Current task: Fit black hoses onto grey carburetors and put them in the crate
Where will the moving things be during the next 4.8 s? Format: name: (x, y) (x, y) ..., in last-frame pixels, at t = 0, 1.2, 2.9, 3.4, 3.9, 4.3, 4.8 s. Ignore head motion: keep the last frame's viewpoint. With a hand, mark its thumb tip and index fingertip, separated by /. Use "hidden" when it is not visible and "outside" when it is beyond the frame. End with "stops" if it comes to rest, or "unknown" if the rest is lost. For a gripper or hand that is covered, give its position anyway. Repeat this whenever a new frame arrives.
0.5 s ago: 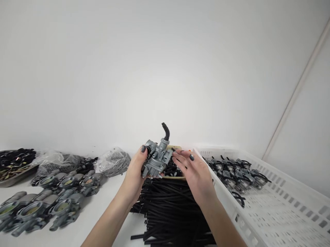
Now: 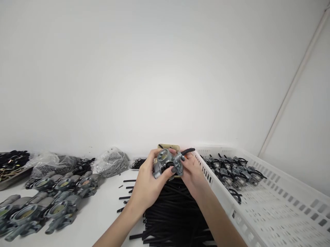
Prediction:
grey carburetor with black rubber elbow: (167, 163) (176, 181) (110, 151) (68, 155) (50, 153) (117, 151) (137, 154)
long black rubber hose: hidden hidden hidden outside (204, 158) (203, 159) (188, 151)
left hand: (173, 163)/(169, 153) (167, 156)/(187, 180) (85, 148)/(106, 145) (38, 162)/(67, 146) (38, 157)/(42, 133) (97, 145)/(111, 137) (121, 144)/(128, 136)
right hand: (181, 156)/(178, 150) (192, 156)/(187, 155) outside outside (193, 169)/(196, 161) (191, 144)/(184, 136) (190, 145)/(183, 151)

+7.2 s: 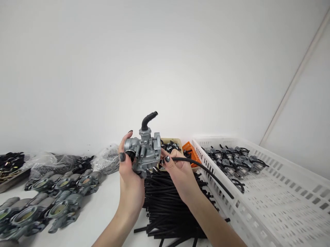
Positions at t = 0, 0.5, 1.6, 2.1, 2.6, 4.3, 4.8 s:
grey carburetor with black rubber elbow: (144, 152) (180, 165) hidden (146, 157) (146, 155) (249, 181) (243, 182)
long black rubber hose: (202, 166) (189, 146) (157, 153) (163, 150) (157, 153) hidden hidden
left hand: (122, 146)/(131, 134) (152, 145)/(165, 144) unknown
right hand: (164, 158)/(169, 165) (184, 146)/(184, 149) (171, 159)/(162, 160) (169, 156)/(169, 159) (166, 158)/(165, 162) (241, 175)/(243, 172) (242, 180)/(238, 168)

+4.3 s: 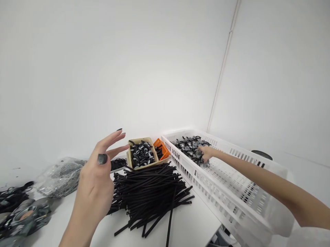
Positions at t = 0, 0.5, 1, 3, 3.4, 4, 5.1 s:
metal cap with black rubber elbow: hidden hidden hidden (164, 130) (161, 133) (141, 156) (137, 159)
grey carburetor with silver bowl: hidden hidden hidden hidden (120, 159) (120, 163) (109, 165)
left hand: (103, 148)/(122, 134) (121, 148)/(131, 141) (109, 148)/(124, 145) unknown
right hand: (196, 154)/(197, 152) (197, 157)/(194, 150) (147, 152)/(147, 151) (163, 129)/(162, 128) (161, 131)/(158, 129) (137, 158)/(141, 154) (138, 162)/(133, 158)

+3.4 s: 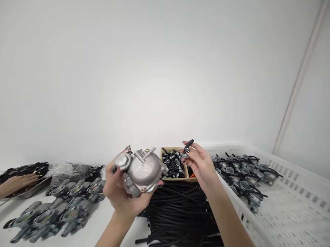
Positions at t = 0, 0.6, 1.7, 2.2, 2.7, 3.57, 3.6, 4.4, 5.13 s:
metal cap with black rubber elbow: (187, 149) (161, 172) (154, 176) (153, 178) (153, 178) (159, 183) (159, 183) (157, 179) (159, 184)
grey carburetor with silver bowl: (140, 172) (143, 173) (132, 175) (132, 174) (133, 174) (128, 176) (128, 176) (129, 177) (130, 174)
left hand: (153, 177)/(123, 160) (136, 164)/(143, 164) (130, 168)/(122, 162) (130, 166)/(126, 161) (130, 164)/(129, 160) (129, 167)/(119, 161) (129, 167)/(118, 161) (131, 168)/(119, 163) (131, 165)/(123, 158)
right hand: (186, 148)/(184, 144) (157, 173)/(161, 171) (157, 179)/(147, 176) (158, 181)/(145, 180) (158, 179)/(147, 178) (153, 181)/(149, 177) (153, 181)/(149, 177) (152, 168)/(152, 175) (159, 177)/(150, 175)

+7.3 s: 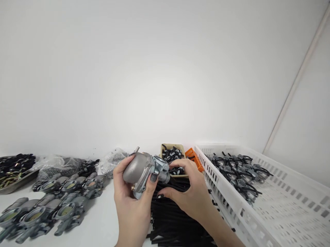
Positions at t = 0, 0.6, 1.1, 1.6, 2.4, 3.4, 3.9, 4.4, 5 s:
metal cap with black rubber elbow: (169, 179) (171, 179) (171, 180) (170, 178) (170, 177) (180, 175) (181, 158) (179, 160) (126, 135)
grey carburetor with silver bowl: (145, 173) (149, 173) (151, 171) (153, 168) (151, 167) (145, 175) (159, 184) (179, 189) (140, 156)
left hand: (152, 171)/(132, 159) (157, 171)/(141, 157) (156, 167)/(143, 154) (157, 165)/(145, 152) (156, 166)/(144, 151) (150, 170)/(140, 159) unknown
right hand: (163, 181)/(169, 172) (166, 176)/(165, 182) (169, 184)/(170, 179) (162, 181)/(163, 180) (163, 182)/(163, 182) (173, 173)/(173, 173) (172, 168)/(168, 161) (182, 169)/(171, 162) (181, 200)/(177, 197)

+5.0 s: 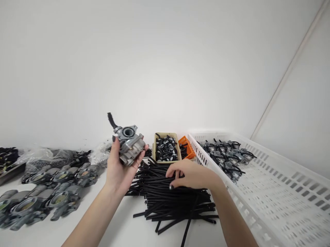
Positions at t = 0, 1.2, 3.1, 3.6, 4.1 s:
metal cap with black rubber elbow: (113, 123) (101, 120) (122, 126) (129, 128) (123, 122)
grey carburetor with silver bowl: (130, 144) (121, 148) (128, 149) (129, 150) (130, 147)
long black rubber hose: hidden (187, 159) (191, 162) (190, 176) (191, 165)
left hand: (120, 137)/(134, 135) (114, 139)/(122, 136) (136, 148)/(121, 137) (140, 150)/(122, 137) (125, 141)/(125, 133)
right hand: (171, 183)/(168, 180) (180, 131)/(171, 126) (152, 154)/(152, 158) (150, 154)/(152, 161) (153, 156)/(154, 154)

